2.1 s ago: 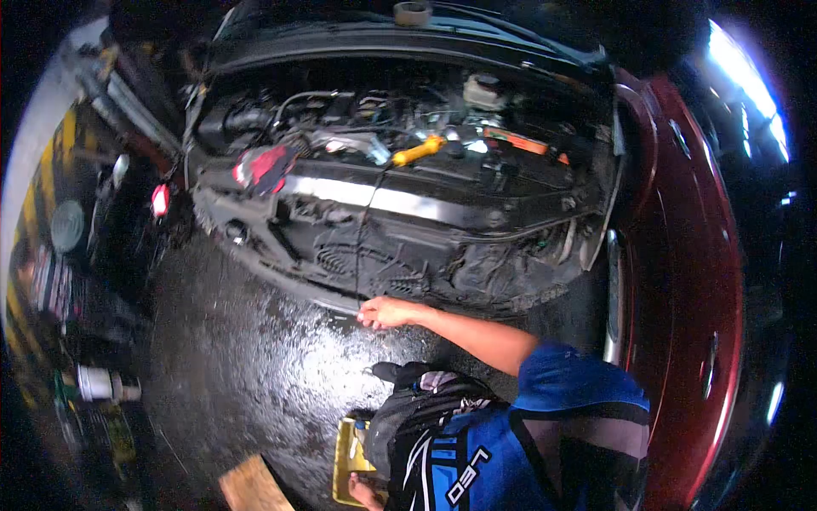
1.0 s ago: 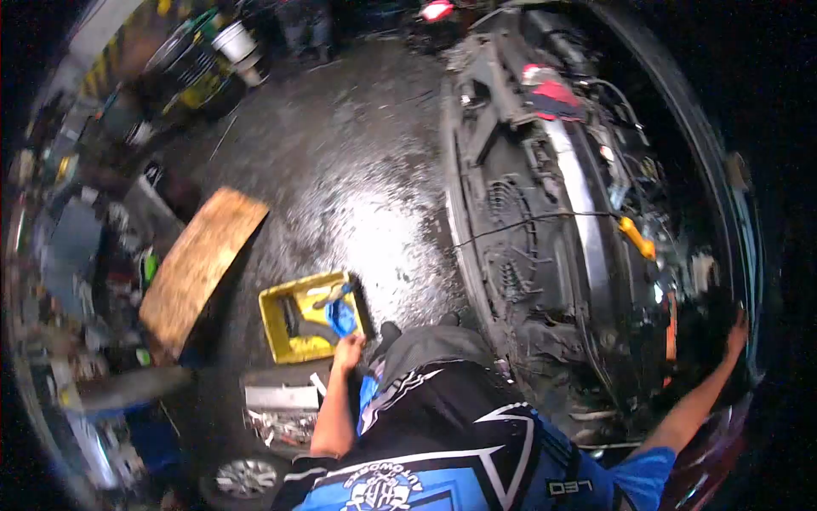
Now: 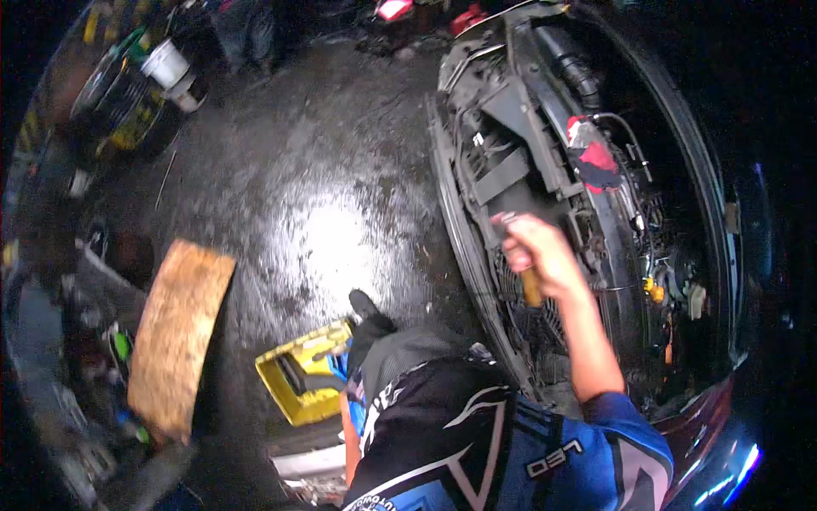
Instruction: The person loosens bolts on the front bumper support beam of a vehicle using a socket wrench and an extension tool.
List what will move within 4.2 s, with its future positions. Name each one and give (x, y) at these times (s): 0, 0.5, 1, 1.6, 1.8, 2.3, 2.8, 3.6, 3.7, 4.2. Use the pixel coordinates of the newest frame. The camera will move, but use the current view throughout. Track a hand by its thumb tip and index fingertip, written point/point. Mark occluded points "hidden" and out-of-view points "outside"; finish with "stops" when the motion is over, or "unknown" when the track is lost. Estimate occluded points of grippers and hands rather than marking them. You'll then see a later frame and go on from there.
ratchet wrench with yellow handle: (522, 262) (449, 201) (443, 99) (406, 123) (390, 113) (397, 125) (373, 155) (365, 180) (366, 182) (377, 170)
steel extension bar with socket: hidden (455, 76) (455, 76) (455, 76) (454, 74) (420, 103) (395, 138) (388, 175) (389, 177) (400, 163)
left hand: (355, 385)/(360, 389) (271, 277)/(274, 284) (369, 102)/(366, 111) (455, 75)/(450, 75) (456, 74)/(450, 77) (419, 101)/(422, 106) (397, 134)/(401, 138) (405, 166)/(404, 171) (413, 164)/(418, 163) (426, 150)/(429, 150)
right hand: (518, 228)/(503, 224) (435, 170)/(429, 172) (438, 87)/(441, 88) (412, 119)/(411, 128) (397, 110)/(396, 118) (399, 128)/(405, 128) (372, 154)/(385, 153) (377, 178)/(376, 175) (379, 179)/(377, 176) (391, 164)/(388, 162)

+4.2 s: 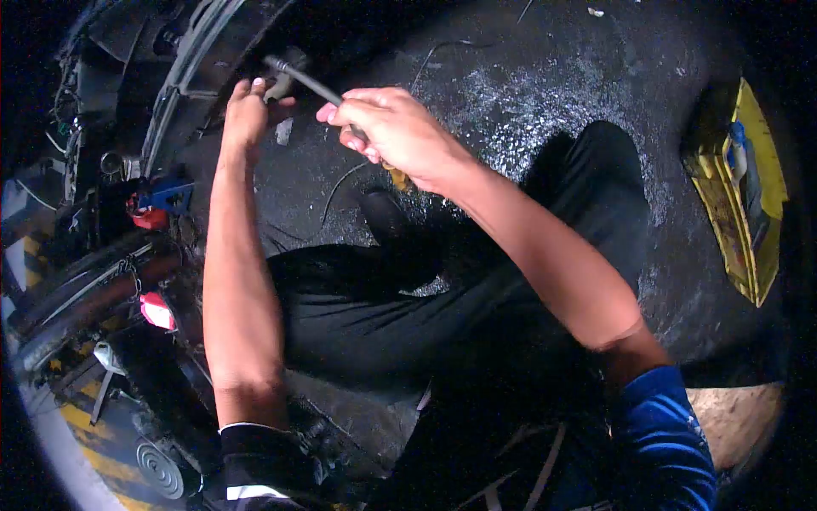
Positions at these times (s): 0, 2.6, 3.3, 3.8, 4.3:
ratchet wrench with yellow handle: (386, 162) (362, 97) (314, 163) (298, 184) (270, 143)
steel extension bar with socket: (313, 86) (284, 86) (288, 86) (285, 89) (281, 77)
left hand: (259, 76)/(264, 78) (262, 57)/(275, 57) (262, 69)/(305, 75) (332, 136)/(317, 148) (260, 112)/(267, 113)
right hand: (332, 114)/(332, 134) (286, 108)/(303, 109) (289, 86)/(284, 102) (296, 89)/(290, 106) (297, 85)/(310, 90)

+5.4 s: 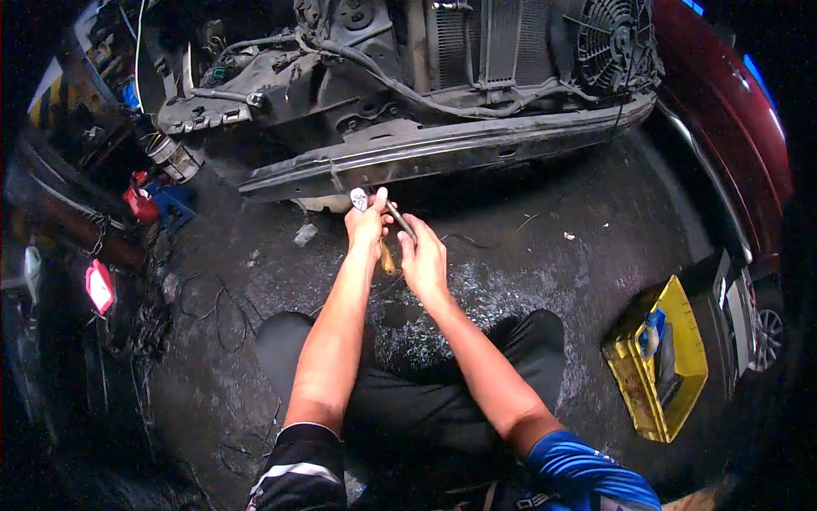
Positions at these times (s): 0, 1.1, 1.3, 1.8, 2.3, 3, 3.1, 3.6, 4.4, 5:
ratchet wrench with yellow handle: (375, 234) (365, 220) (366, 223) (370, 222) (372, 225) (363, 232) (361, 232) (376, 229) (376, 250) (428, 301)
steel extension bar with socket: (400, 220) (392, 216) (397, 223) (394, 224) (389, 219) (377, 237) (374, 237) (383, 231) (383, 248) (434, 304)
left hand: (384, 191)/(387, 201) (378, 193)/(384, 201) (383, 191)/(382, 201) (384, 193)/(387, 202) (379, 195)/(382, 197) (371, 196)/(370, 200) (372, 198)/(374, 203) (381, 190)/(386, 203) (390, 217)/(396, 222) (454, 286)/(447, 290)
right hand: (403, 231)/(392, 229) (405, 230)/(397, 229) (402, 228)/(403, 223) (406, 229)/(397, 228) (405, 225)/(400, 228) (374, 191)/(374, 195) (374, 192)/(373, 198) (378, 191)/(374, 198) (389, 195)/(387, 203) (462, 265)/(457, 265)

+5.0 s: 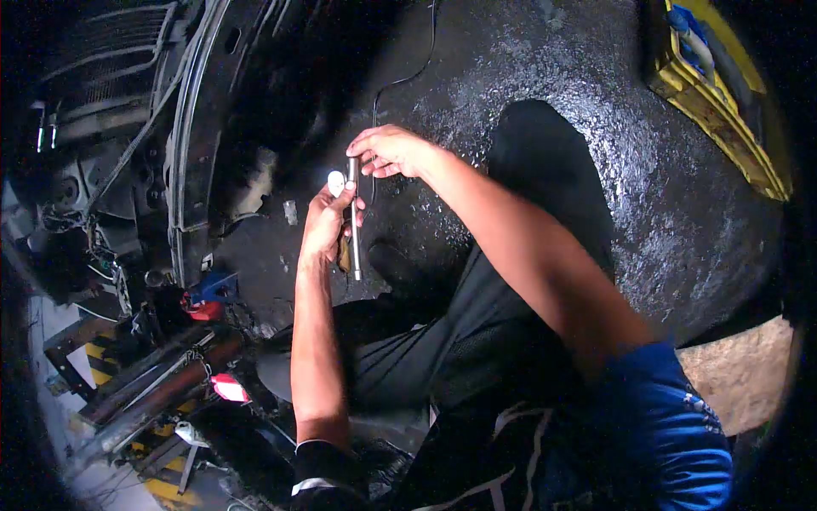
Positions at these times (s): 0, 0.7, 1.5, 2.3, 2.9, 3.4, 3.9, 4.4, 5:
right hand: (347, 152)/(349, 153) (368, 119)/(367, 120) (368, 121)/(366, 123) (371, 121)/(369, 123) stops

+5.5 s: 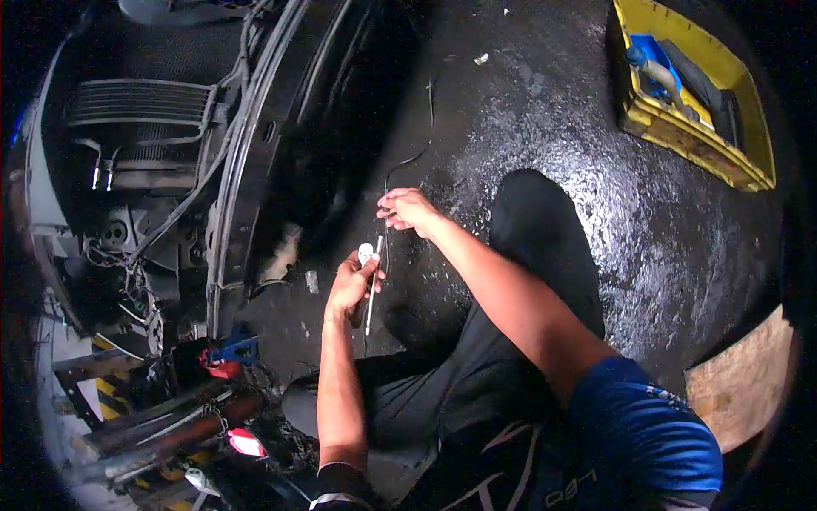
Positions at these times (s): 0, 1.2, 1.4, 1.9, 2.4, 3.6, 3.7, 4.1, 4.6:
ratchet wrench with yellow handle: (360, 286) (363, 283) (359, 290) (366, 290) (369, 280) (387, 298) (386, 299) (380, 299) (368, 283)
steel extension bar with socket: (373, 285) (374, 287) (373, 291) (374, 277) (400, 245) (406, 208) (410, 209) (405, 215) (388, 233)
left hand: (379, 255)/(378, 263) (379, 255)/(379, 258) (373, 258)/(375, 258) (351, 256)/(359, 253) (358, 245)/(367, 247) (419, 277)/(414, 272) (420, 278)/(413, 271) (414, 279)/(399, 274) (391, 259)/(380, 241)
right hand: (383, 200)/(379, 204) (662, 43)/(666, 56) (592, 47)/(587, 47) (368, 279)/(368, 258) (385, 243)/(382, 245) (396, 191)/(388, 194) (398, 195)/(392, 198) (395, 207)/(390, 208) (377, 220)/(377, 228)

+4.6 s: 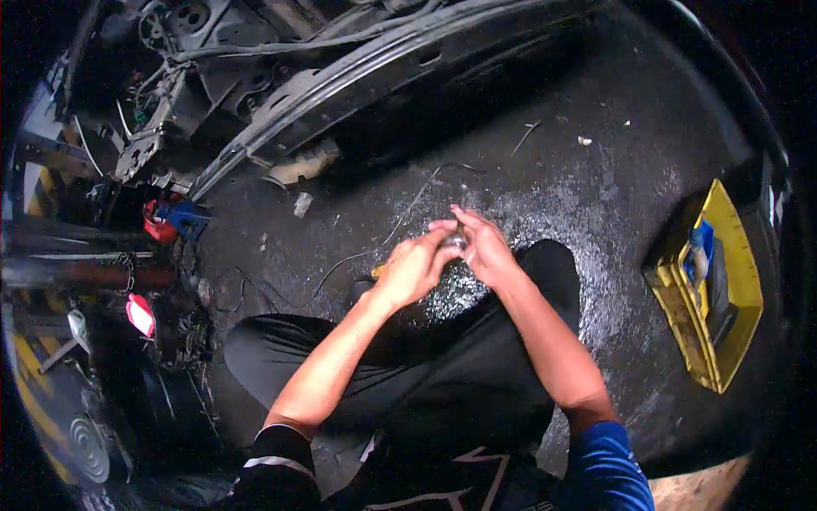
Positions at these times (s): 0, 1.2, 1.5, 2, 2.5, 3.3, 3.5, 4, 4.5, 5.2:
ratchet wrench with yellow handle: (416, 257) (345, 198) (320, 199) (297, 205) (358, 147) (289, 189) (358, 151) (376, 142) (369, 143) (332, 161)
steel extension bar with socket: (460, 226) (308, 106) (290, 98) (281, 105) (278, 106) (280, 102) (289, 110) stops
left hand: (456, 251)/(453, 228) (287, 144)/(294, 149) (272, 149)/(278, 151) (269, 156)/(274, 158) (258, 161)/(268, 168) (270, 87)/(298, 88) (287, 83)/(311, 84) (294, 85)/(309, 90) (286, 91)/(306, 91) (290, 94)/(312, 97)
right hand: (460, 208)/(452, 214) (334, 142)/(328, 127) (319, 127)/(309, 117) (325, 101)/(284, 115) (294, 133)/(294, 116) (286, 125)/(295, 96) (308, 152)/(303, 111) (309, 158)/(315, 128) (310, 149)/(311, 112) (305, 164)/(309, 142)

